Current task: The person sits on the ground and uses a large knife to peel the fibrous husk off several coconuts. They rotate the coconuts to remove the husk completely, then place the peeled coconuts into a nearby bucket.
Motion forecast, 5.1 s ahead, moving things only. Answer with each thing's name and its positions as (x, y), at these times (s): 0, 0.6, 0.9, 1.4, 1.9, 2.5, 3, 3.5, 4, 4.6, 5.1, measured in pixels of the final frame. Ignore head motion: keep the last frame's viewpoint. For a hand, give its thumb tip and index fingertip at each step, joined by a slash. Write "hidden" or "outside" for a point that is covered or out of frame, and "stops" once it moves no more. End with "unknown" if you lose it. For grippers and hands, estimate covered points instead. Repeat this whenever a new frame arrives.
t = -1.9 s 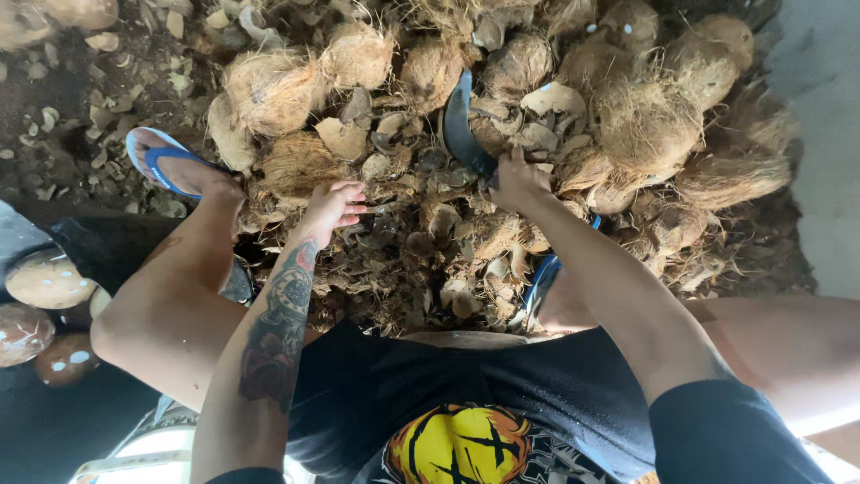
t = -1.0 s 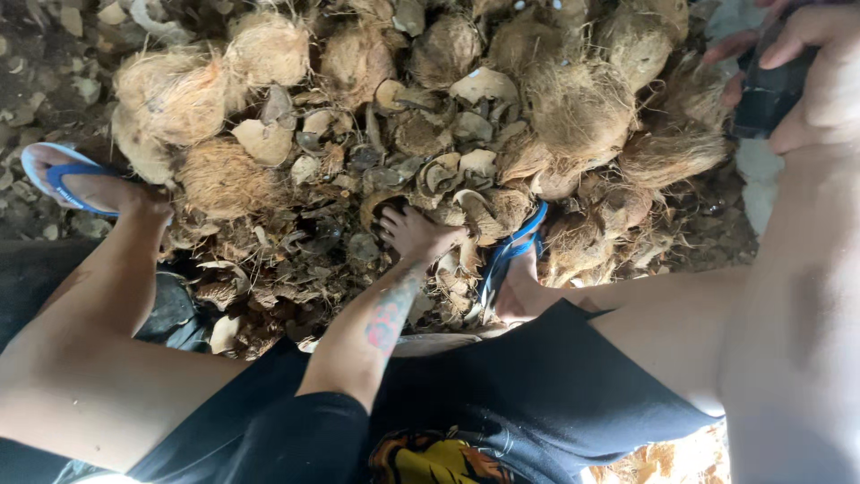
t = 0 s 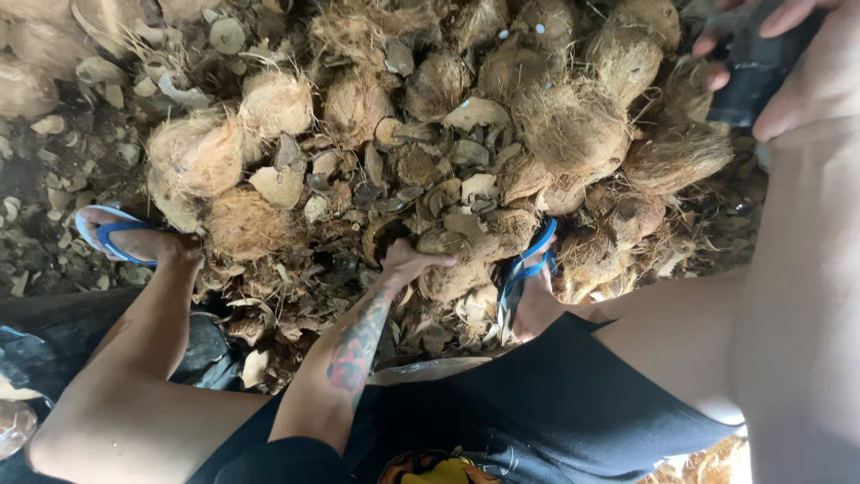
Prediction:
large curved knife with black handle: (755, 70) (344, 285) (290, 278) (195, 408) (277, 445) (224, 407) (272, 375) (311, 178) (199, 218) stops
brown coconut: (451, 265) (350, 243) (307, 249) (298, 279) (285, 268) (264, 263) (283, 263) (296, 246) (333, 265) (363, 284) (240, 363)
left hand: (454, 264)/(429, 266) (308, 207)/(334, 198) (270, 205)/(266, 196) (256, 264)/(311, 248) (243, 253)/(299, 235) (230, 246)/(286, 224) (239, 253)/(276, 235) (267, 260)/(283, 231) (339, 284)/(301, 235) (340, 227)/(357, 229) (269, 314)/(324, 217)
right hand: (770, 18)/(746, 7) (391, 205)/(417, 193) (355, 222)/(379, 221) (374, 297)/(385, 298) (416, 338)/(407, 329) (398, 332)/(411, 338) (416, 327)/(427, 340) (411, 189)/(434, 166) (335, 203)/(336, 196) (351, 180)/(329, 249) (492, 12)/(442, 9)

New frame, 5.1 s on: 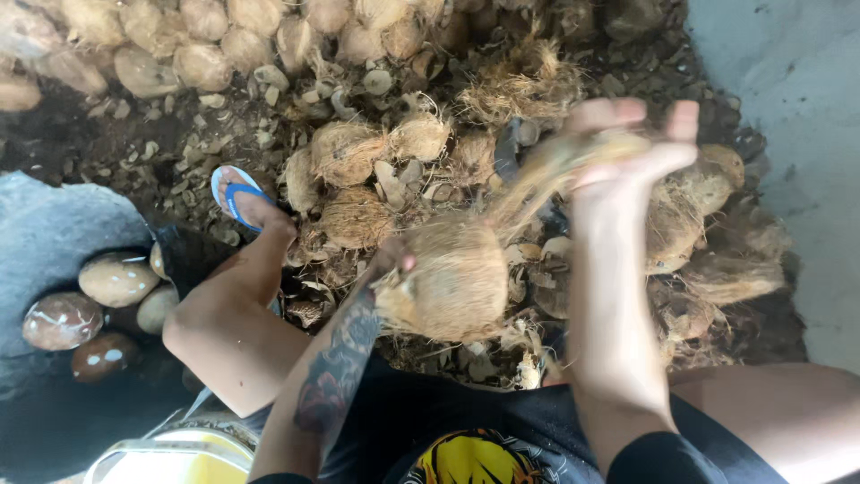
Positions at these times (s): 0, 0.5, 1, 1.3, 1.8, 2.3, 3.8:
brown coconut: (450, 280) (439, 254) (441, 270) (435, 238) (452, 288) (464, 262) (425, 247)
left hand: (422, 273)/(484, 215) (425, 233)/(441, 226) (407, 214)/(428, 218) (415, 194)/(437, 196) (459, 243)/(480, 221) (425, 228)/(455, 238) (400, 219)/(429, 218)
right hand: (698, 103)/(636, 98) (396, 260)/(414, 261) (489, 150)/(490, 210) (438, 181)/(447, 231) (522, 130)/(509, 203) (563, 107)/(539, 126) (683, 43)/(648, 73)

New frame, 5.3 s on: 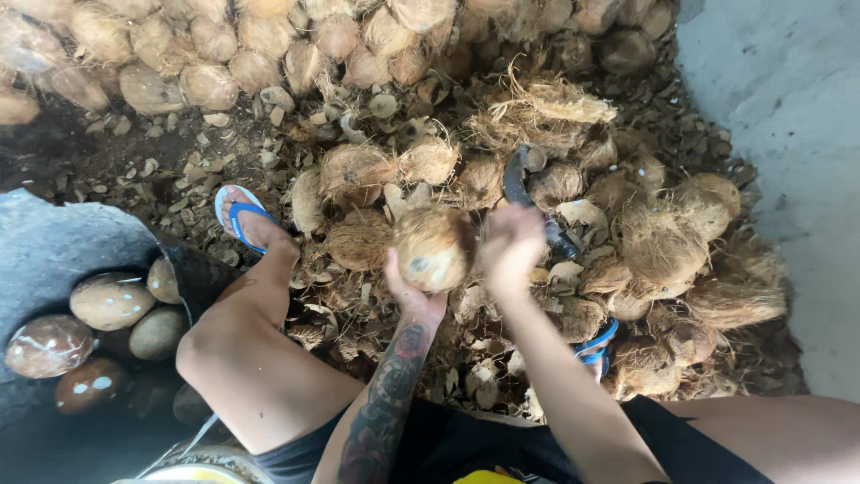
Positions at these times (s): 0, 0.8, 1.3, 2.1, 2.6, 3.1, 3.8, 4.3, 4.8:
large curved knife with black handle: (519, 191) (519, 191) (524, 234) (499, 326) (501, 338) (494, 314) (549, 322) (534, 336) (521, 335)
brown coconut: (434, 247) (419, 260) (436, 301) (423, 280) (422, 284) (417, 285) (400, 285) (408, 279) (409, 281)
left hand: (384, 247)/(414, 234) (390, 227)/(424, 224) (394, 259)/(429, 262) (396, 269)/(419, 262) (394, 264)/(411, 259) (390, 266)/(410, 263) (365, 264)/(397, 260) (366, 249)/(396, 250) (369, 260)/(397, 255)
right hand: (497, 225)/(495, 219) (543, 204)/(553, 190) (522, 276)/(526, 271) (496, 386)/(504, 396) (484, 389)/(495, 400) (479, 374)/(488, 386) (515, 364)/(512, 375) (495, 366)/(499, 390) (491, 373)/(494, 387)

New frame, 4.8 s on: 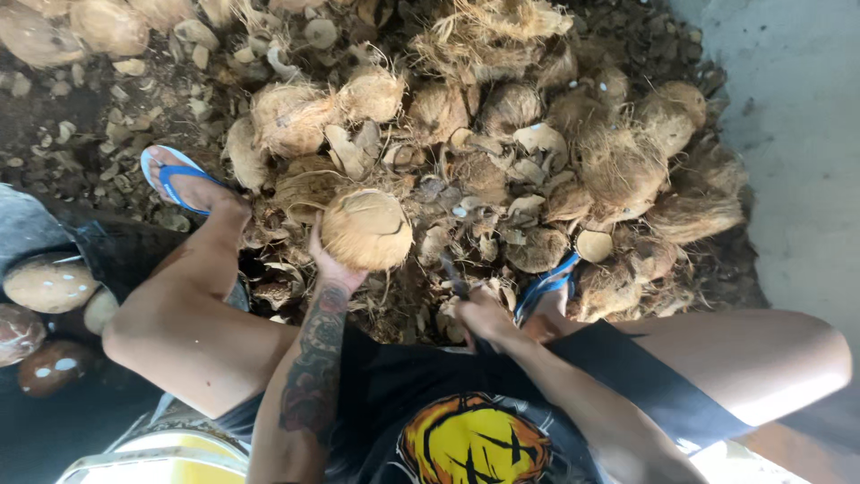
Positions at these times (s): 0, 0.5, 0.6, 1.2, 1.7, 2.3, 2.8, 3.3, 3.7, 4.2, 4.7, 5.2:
large curved knife with black handle: (457, 280) (434, 264) (468, 276) (470, 269) (472, 269) (446, 266) (451, 274) (433, 275) (603, 382) (599, 389) (510, 227) (454, 280)
brown coconut: (367, 230) (365, 224) (349, 226) (360, 227) (361, 219) (365, 229) (363, 221) (365, 230) (378, 236) (368, 236) (374, 221) (381, 226)
left hand: (319, 213)/(351, 204) (314, 214)/(340, 196) (309, 203)/(335, 185) (314, 211)/(339, 202) (321, 210)/(340, 202) (323, 204)/(351, 198) (322, 212)/(352, 203) (317, 214)/(348, 200) (333, 216)/(361, 214) (318, 217)/(353, 206) (311, 201)/(353, 187) (340, 209)/(364, 201)
right hand: (454, 313)/(459, 326) (453, 308)/(456, 313) (463, 323)/(467, 343) (467, 311)/(477, 335) (459, 301)/(466, 317) (457, 312)/(472, 334) (456, 317)/(467, 334) (434, 311)/(449, 320) (468, 305)/(475, 306) (464, 316)/(467, 314) (476, 292)/(476, 298) (452, 318)/(465, 344)

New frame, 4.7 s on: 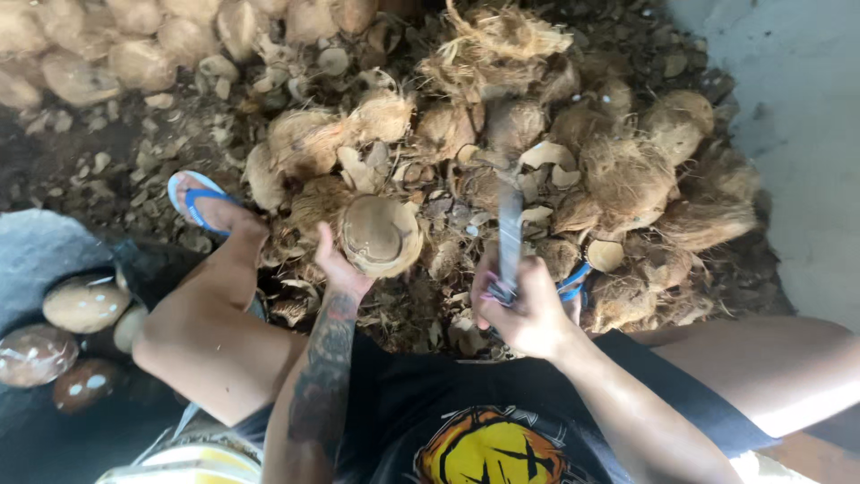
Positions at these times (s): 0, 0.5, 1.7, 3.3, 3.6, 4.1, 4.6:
large curved knife with black handle: (509, 235) (460, 290) (463, 282) (490, 300) (651, 339) (513, 282) (476, 282)
brown coconut: (380, 235) (388, 240) (388, 240) (382, 252) (381, 255) (392, 267) (391, 254)
left hand: (320, 218)/(360, 203) (348, 225)/(371, 217) (348, 231)/(366, 222) (337, 227)/(364, 224) (345, 224)/(371, 222) (355, 237)/(381, 233) (351, 230)/(378, 230)
right hand: (479, 300)/(478, 305) (460, 328)/(473, 353) (462, 319)/(466, 331) (470, 320)/(476, 333) (478, 323)/(485, 330) (480, 328)/(481, 334) (471, 341)/(481, 347)

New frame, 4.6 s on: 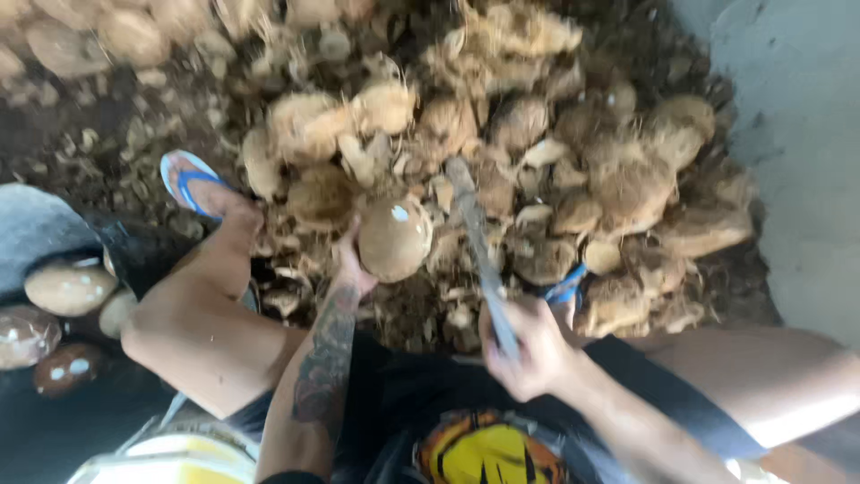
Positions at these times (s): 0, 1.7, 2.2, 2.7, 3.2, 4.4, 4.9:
large curved knife with black handle: (485, 269) (568, 312) (645, 381) (421, 314) (480, 256) (448, 295) (433, 285)
brown coconut: (394, 239) (374, 246) (381, 254) (382, 230) (387, 229) (386, 238) (398, 244)
left hand: (353, 213)/(381, 214) (342, 219)/(363, 217) (343, 224)/(380, 228) (333, 202)/(368, 195) (351, 205)/(366, 206) (364, 206)/(371, 212) (382, 202)/(388, 210)
right hand: (479, 328)/(488, 335) (501, 299)/(503, 307) (485, 338)/(492, 338) (447, 369)/(461, 360) (480, 320)/(491, 323) (474, 325)/(476, 315) (489, 324)/(487, 316)

